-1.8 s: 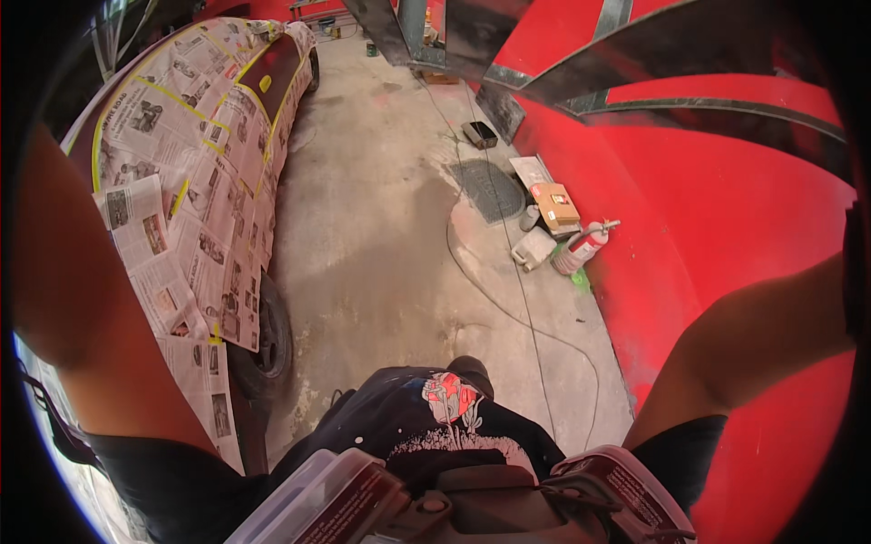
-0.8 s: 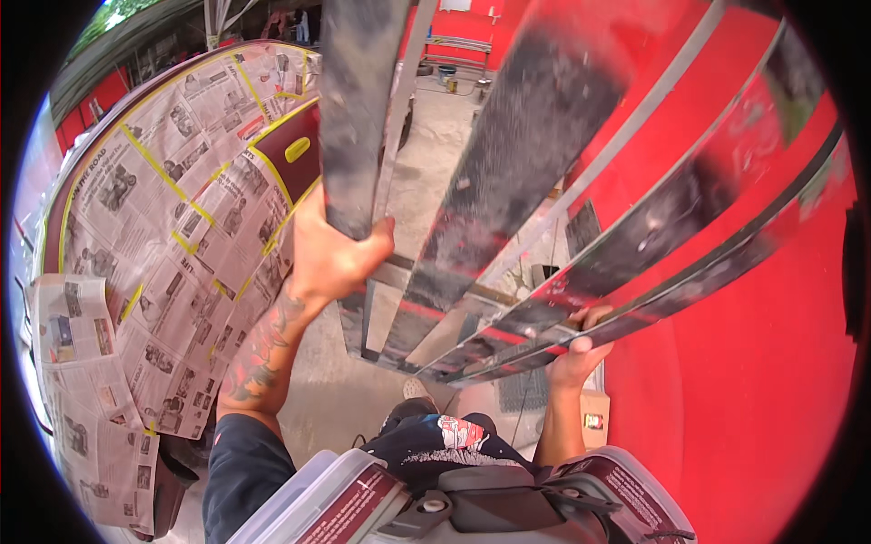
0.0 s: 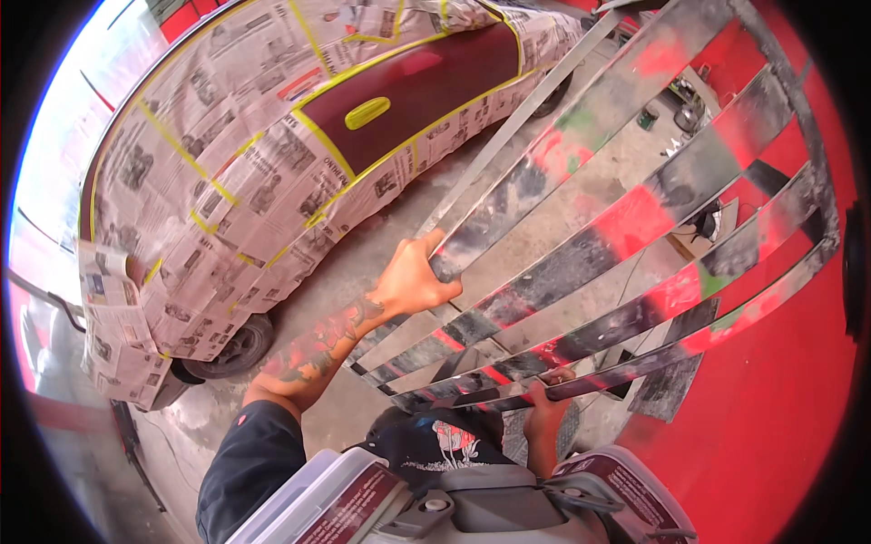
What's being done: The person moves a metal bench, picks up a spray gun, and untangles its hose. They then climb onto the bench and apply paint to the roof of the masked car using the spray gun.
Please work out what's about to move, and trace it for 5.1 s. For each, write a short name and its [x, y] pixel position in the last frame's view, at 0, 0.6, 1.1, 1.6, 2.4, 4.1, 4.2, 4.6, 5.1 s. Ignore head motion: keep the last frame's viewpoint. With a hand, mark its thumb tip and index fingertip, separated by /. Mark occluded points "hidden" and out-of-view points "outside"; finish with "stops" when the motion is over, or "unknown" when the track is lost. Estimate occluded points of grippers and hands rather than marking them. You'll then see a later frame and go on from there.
paint-stained slatted metal bench: [510, 310] [509, 305] [474, 310] [459, 331] [485, 286] [462, 284] [461, 287] [453, 308] [445, 311]
left hand: [453, 279]/[450, 255] [474, 288]/[458, 274] [449, 287]/[436, 278] [445, 293]/[437, 285] [449, 276]/[440, 265] [425, 266]/[417, 256] [426, 266]/[417, 257] [428, 283]/[403, 257] [403, 290]/[375, 295]
right hand: [531, 383]/[552, 375] [508, 375]/[513, 364] [496, 363]/[491, 367] [501, 352]/[488, 364] [500, 344]/[490, 349] [472, 334]/[471, 341] [473, 335]/[472, 342] [499, 316]/[494, 323] [513, 296]/[512, 308]

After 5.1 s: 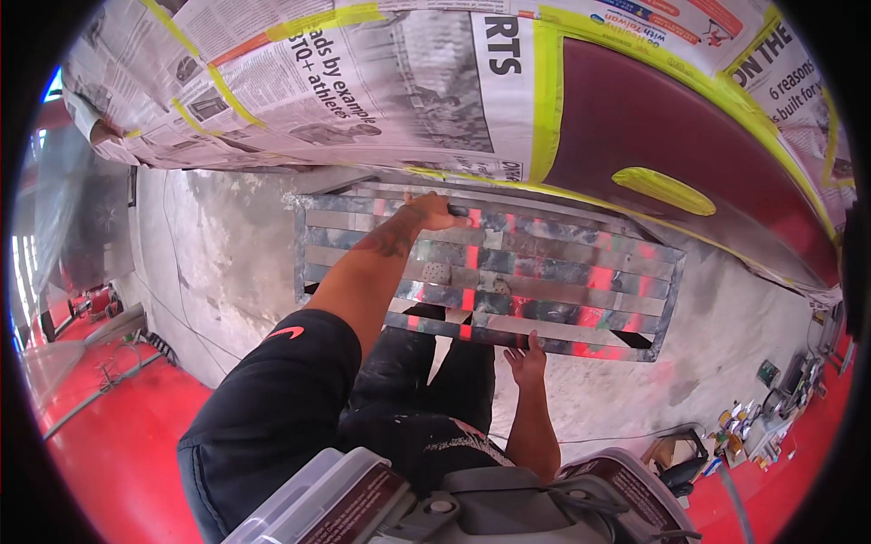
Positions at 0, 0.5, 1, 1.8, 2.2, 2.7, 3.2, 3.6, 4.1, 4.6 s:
paint-stained slatted metal bench: [483, 272] [514, 269] [536, 298] stops
left hand: [470, 228]/[447, 201] [440, 235]/[435, 205] [403, 382]/[412, 367] [639, 382]/[621, 395] [796, 370]/[810, 359] [809, 347]/[810, 331] [783, 351]/[777, 351] [810, 315]/[806, 309] unknown
right hand: [537, 330]/[526, 332] [523, 353]/[524, 359] [512, 430]/[488, 426] [672, 451]/[675, 442] [654, 482]/[650, 481] [744, 442]/[744, 440] [768, 406]/[766, 404] [796, 368]/[794, 367] [836, 307]/[835, 304] [825, 291]/[822, 292]

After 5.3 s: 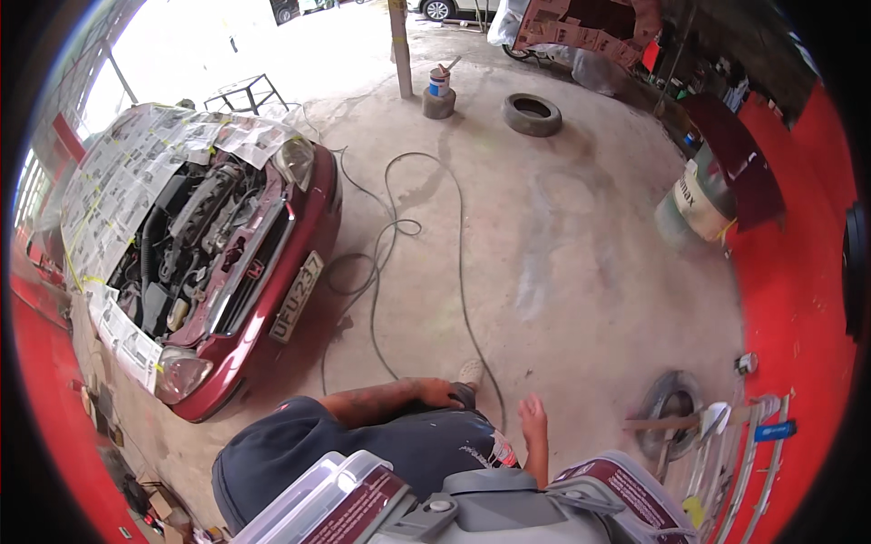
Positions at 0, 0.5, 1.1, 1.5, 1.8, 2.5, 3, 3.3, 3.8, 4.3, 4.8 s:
long green air hose: [463, 292] [463, 292] [463, 292] [463, 292] [463, 292] [463, 292] [463, 292] [463, 292] [463, 292] [463, 292] [452, 530]
left hand: [462, 408]/[457, 401] [561, 291]/[559, 281] [618, 258]/[623, 259] [637, 262]/[646, 258] [623, 347]/[637, 316] [580, 487]/[574, 479] [527, 515]/[531, 510] outside outside outside outside
right hand: [519, 407]/[529, 396] [569, 397]/[564, 393] [618, 357]/[607, 358] [592, 346]/[579, 348] [580, 382]/[566, 384] [571, 400]/[565, 393] [500, 391]/[502, 380] [443, 405]/[449, 396] [435, 492]/[447, 477] [404, 537]/[417, 521] [472, 516]/[480, 502]

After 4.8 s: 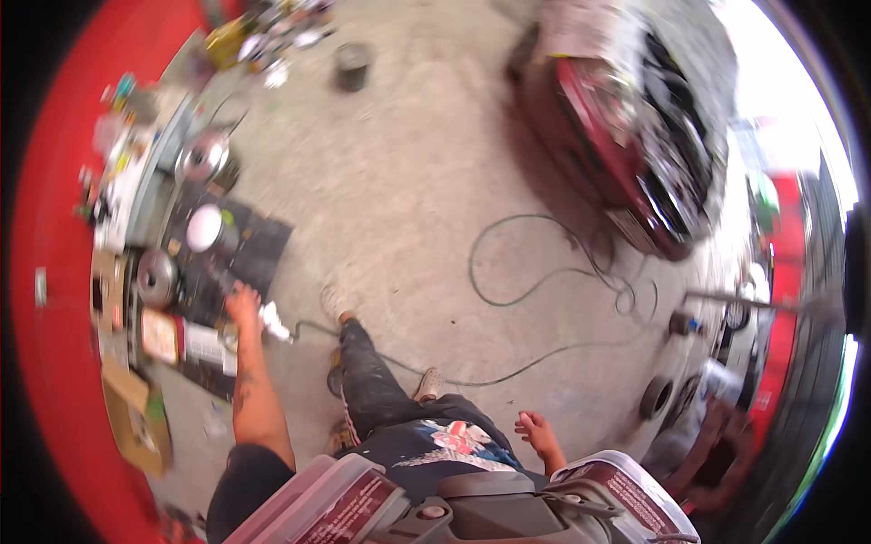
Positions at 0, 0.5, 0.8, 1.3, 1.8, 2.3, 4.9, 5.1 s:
spray gun with metal cup: [218, 265] [391, 261] [576, 250] [767, 251] hidden hidden hidden hidden
long green air hose: [470, 384] [519, 420] [523, 442] [541, 452] [512, 410] [554, 464] [452, 353] [570, 427]
left hand: [246, 285]/[241, 282] [395, 310]/[390, 298] [564, 307]/[559, 298] [768, 316]/[752, 321] unknown
right hand: [523, 414]/[520, 414] [525, 454]/[521, 453] [496, 476]/[491, 475] [473, 447]/[467, 444] [491, 381]/[467, 378] [545, 427]/[541, 422] [573, 387]/[569, 385] [567, 395]/[567, 392]

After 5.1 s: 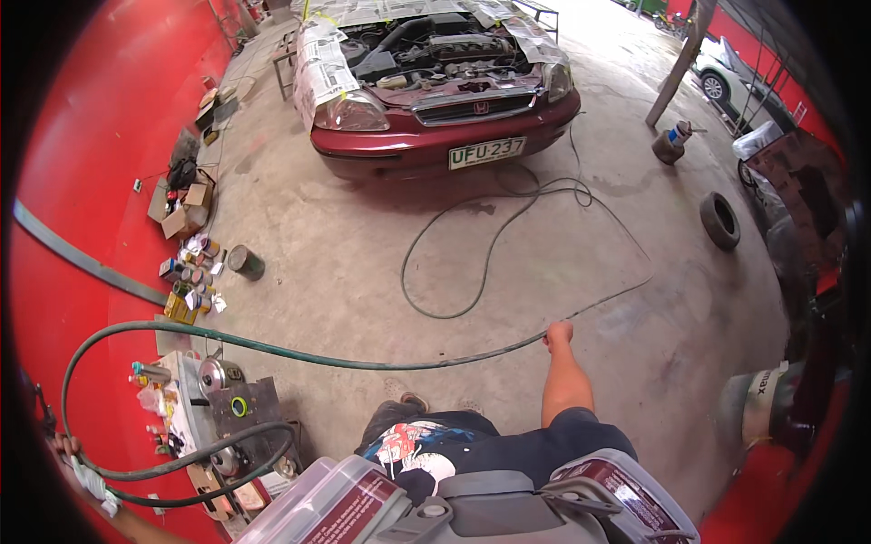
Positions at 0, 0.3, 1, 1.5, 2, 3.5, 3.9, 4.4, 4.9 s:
spray gun with metal cup: hidden [49, 377] [59, 419] [48, 325] [85, 191] [166, 78] [176, 65] [183, 61] [185, 44]
long green air hose: [395, 367] [333, 346] [227, 323] [205, 161] [234, 106] [186, 89] [193, 79] [210, 73] [213, 60]
right hand: [551, 324]/[552, 321] [483, 341]/[482, 339] [316, 338]/[320, 344] [232, 174]/[230, 182] [268, 155]/[263, 159] [259, 131]/[269, 137] [234, 120]/[242, 127] [235, 84]/[240, 90] [254, 76]/[258, 75]

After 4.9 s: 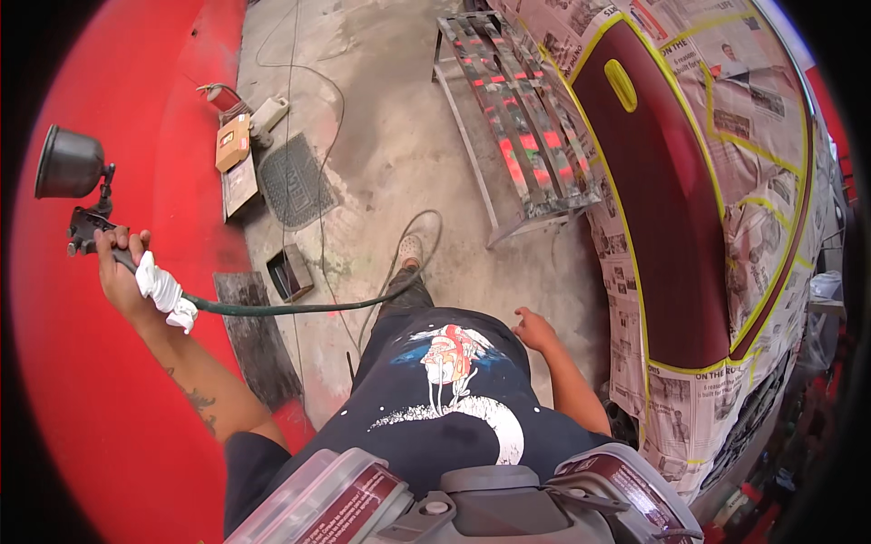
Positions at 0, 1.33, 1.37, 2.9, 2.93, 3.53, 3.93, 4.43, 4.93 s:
spray gun with metal cup: [90, 215] outside outside hidden hidden hidden hidden hidden hidden
long green air hose: [347, 306] outside outside hidden hidden hidden hidden hidden hidden
left hand: [99, 234]/[114, 241] outside outside unknown
right hand: [515, 328]/[518, 312] outside outside unknown

